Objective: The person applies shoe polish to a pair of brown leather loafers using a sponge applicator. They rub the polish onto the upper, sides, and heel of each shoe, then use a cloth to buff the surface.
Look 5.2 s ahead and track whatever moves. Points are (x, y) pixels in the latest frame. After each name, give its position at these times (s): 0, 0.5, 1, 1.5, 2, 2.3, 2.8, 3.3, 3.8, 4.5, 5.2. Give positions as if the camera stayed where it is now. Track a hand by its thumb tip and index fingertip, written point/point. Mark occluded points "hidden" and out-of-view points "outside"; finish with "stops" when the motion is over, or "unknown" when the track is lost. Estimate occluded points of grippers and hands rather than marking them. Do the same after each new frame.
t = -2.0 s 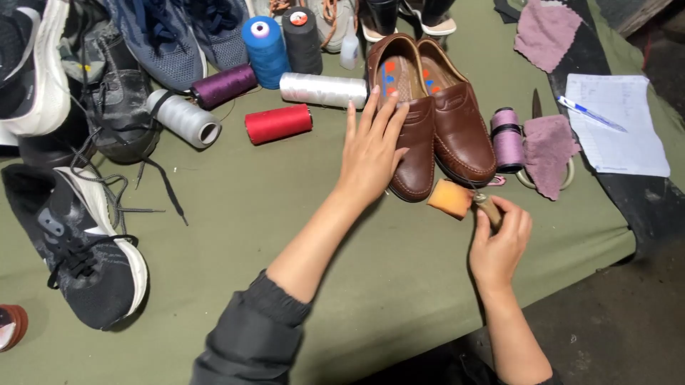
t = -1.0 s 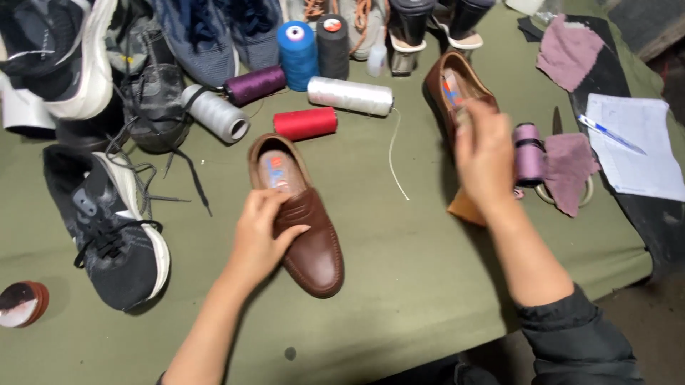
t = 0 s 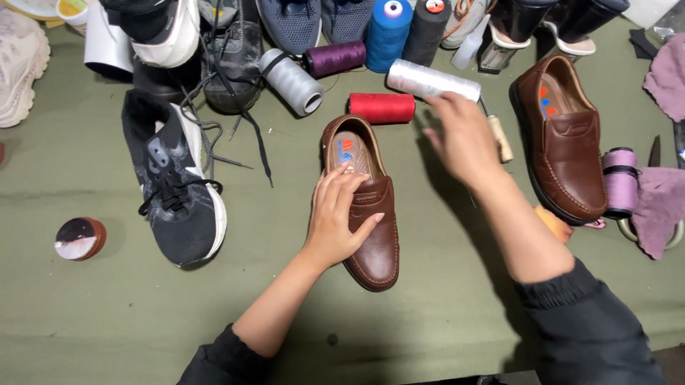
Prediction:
brown leather loafer: (362, 202) (362, 202) (363, 202) (363, 201) (361, 201) (361, 201) (360, 201) (363, 200) (380, 192) stops
brown leather loafer: (561, 140) (561, 140) (561, 140) (561, 140) (560, 141) (569, 135) (470, 177) (438, 185) stops
orange sponge: (553, 224) (553, 224) (553, 224) (553, 224) (553, 224) (553, 224) (553, 224) (553, 224) (542, 247) (513, 227) (508, 235)
round shoe polish tin: (80, 238) (80, 238) (80, 238) (80, 238) (80, 238) (80, 238) (80, 238) (80, 238) (80, 238) (80, 238) (49, 245)
red thread spool: (382, 108) (354, 91) (360, 98) stops
left hand: (383, 215)/(369, 178) (382, 216)/(369, 176) (379, 210)/(368, 177) (378, 210)/(368, 178) (377, 210)/(367, 177) (377, 210)/(367, 176) (379, 212)/(368, 177) (379, 211)/(367, 176) (392, 192)/(365, 148) (113, 253)/(35, 258) (72, 236)/(45, 250)
right hand: (431, 133)/(428, 99) (374, 108)/(371, 76) (479, 101)/(483, 77) (492, 143)/(504, 120) (542, 139)/(567, 116) (560, 141)/(590, 129) (456, 178)/(482, 159) (506, 223)/(518, 192) (533, 260)/(558, 231) (535, 242)/(499, 209) (531, 252)/(510, 220)

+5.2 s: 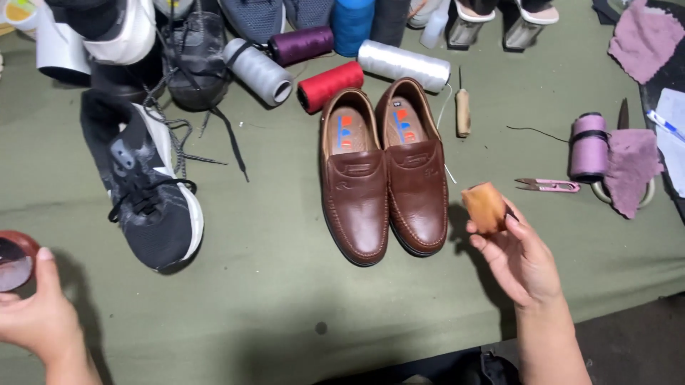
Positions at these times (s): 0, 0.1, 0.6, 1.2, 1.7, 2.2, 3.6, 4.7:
orange sponge: (486, 207) (487, 206) (434, 207) (389, 207) (375, 205) (354, 201) (360, 216) (400, 201)
round shoe polish tin: (14, 261) (57, 250) (321, 203) (332, 208) (341, 214) stops
left hand: (39, 251)/(10, 267) (103, 252)/(18, 266) (345, 224)/(289, 179) (346, 233)/(302, 190) (348, 238)/(316, 188) (348, 236)/(309, 180) (338, 231)/(307, 189) (343, 238)/(305, 185)
right hand: (508, 220)/(486, 192) (497, 226)/(495, 195) (420, 232)/(440, 185) (382, 224)/(381, 200) (378, 217)/(367, 214) (355, 218)/(350, 203) (372, 225)/(354, 224) (415, 204)/(395, 200)

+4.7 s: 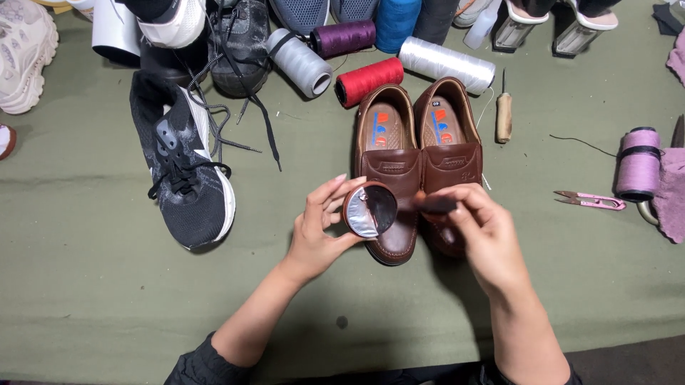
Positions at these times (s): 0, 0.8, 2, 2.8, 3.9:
orange sponge: (436, 202) (394, 219) (411, 222) (442, 210) (583, 203)
round shoe polish tin: (369, 210) (370, 209) (387, 198) (388, 203) (123, 227)
left hand: (372, 234)/(340, 177) (374, 231)/(346, 183) (398, 224)/(362, 155) (392, 231)/(344, 154) (149, 231)/(72, 230)
right hand: (451, 207)/(430, 201) (405, 225)/(393, 217) (423, 213)/(408, 213) (449, 209)/(439, 205) (598, 208)/(594, 214)

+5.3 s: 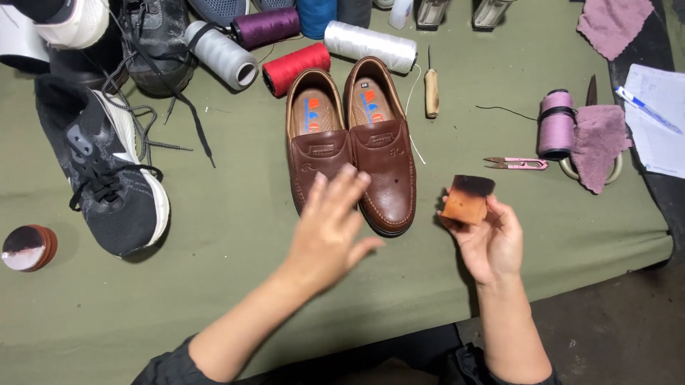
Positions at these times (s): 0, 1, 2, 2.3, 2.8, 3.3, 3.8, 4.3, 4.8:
brown leather loafer: (319, 152) (317, 157) (316, 155) (316, 156) (317, 155) (319, 157) (319, 159) (310, 163) (299, 176)
orange sponge: (468, 200) (424, 180) (427, 183) (422, 186) (417, 186) (418, 190) (427, 182) (435, 186) (412, 195)
left hand: (387, 245)/(360, 219) (312, 139)/(310, 123) (308, 139)/(306, 121) (308, 139)/(307, 122) (310, 140)/(307, 123) (313, 140)/(310, 122) (319, 143)/(316, 136) (309, 160)/(301, 157) (293, 164)/(292, 159)
right hand: (491, 199)/(478, 189) (425, 189)/(432, 175) (426, 189)/(429, 172) (417, 192)/(419, 173) (409, 196)/(411, 182) (409, 199)/(410, 185) (420, 194)/(421, 175) (430, 198)/(429, 180) (405, 207)/(404, 190)

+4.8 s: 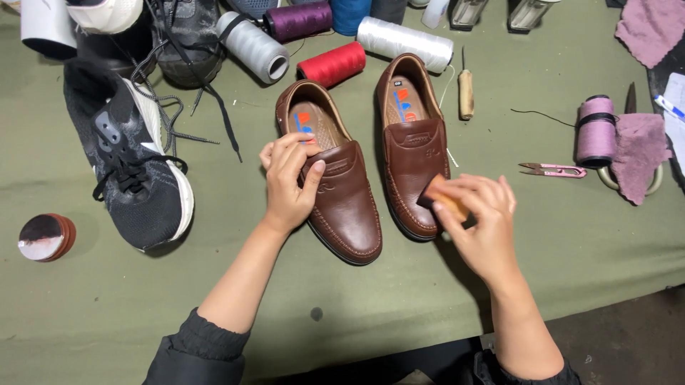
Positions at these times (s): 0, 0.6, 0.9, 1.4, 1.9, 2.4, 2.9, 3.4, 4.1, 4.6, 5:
orange sponge: (444, 198) (369, 203) (359, 199) (353, 204) (358, 205) (350, 209) (354, 216) (443, 204) (465, 185) (446, 192) (432, 188)
left hand: (324, 160)/(321, 155) (313, 154)/(324, 155) stops
right hand: (436, 210)/(436, 192) (361, 214)/(359, 196) (352, 220)/(347, 193) (343, 224)/(351, 192) (359, 221)/(354, 198) (338, 231)/(346, 199) (357, 229)/(350, 215) (441, 216)/(437, 204) (468, 195)/(468, 185) (447, 201)/(447, 196) (431, 202)/(444, 196)

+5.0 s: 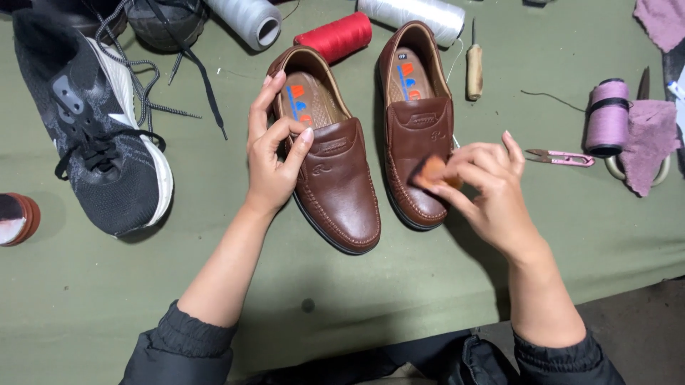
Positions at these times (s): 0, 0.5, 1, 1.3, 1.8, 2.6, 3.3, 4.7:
brown leather loafer: (325, 150) (323, 150) (325, 151) (325, 150) (324, 150) (323, 151) (310, 135) (219, 44)
brown leather loafer: (416, 125) (416, 125) (416, 125) (416, 125) (416, 125) (416, 125) (416, 125) (380, 132)
orange sponge: (432, 173) (445, 171) (431, 182) (438, 188) (410, 185) (485, 172) (480, 204) (472, 205)
left hand: (307, 129)/(309, 140) (310, 131)/(309, 137) (307, 130)/(309, 140) (307, 129)/(309, 138) (307, 129)/(309, 140) (300, 126)/(306, 138) (305, 139)/(282, 124) (411, 135)/(383, 140)
right hand: (431, 188)/(445, 183) (438, 189)/(441, 176) (433, 192)/(433, 195) (439, 202)/(442, 200) (413, 191)/(414, 189) (493, 184)/(493, 184) (495, 214)/(496, 213) (489, 217)/(490, 216)

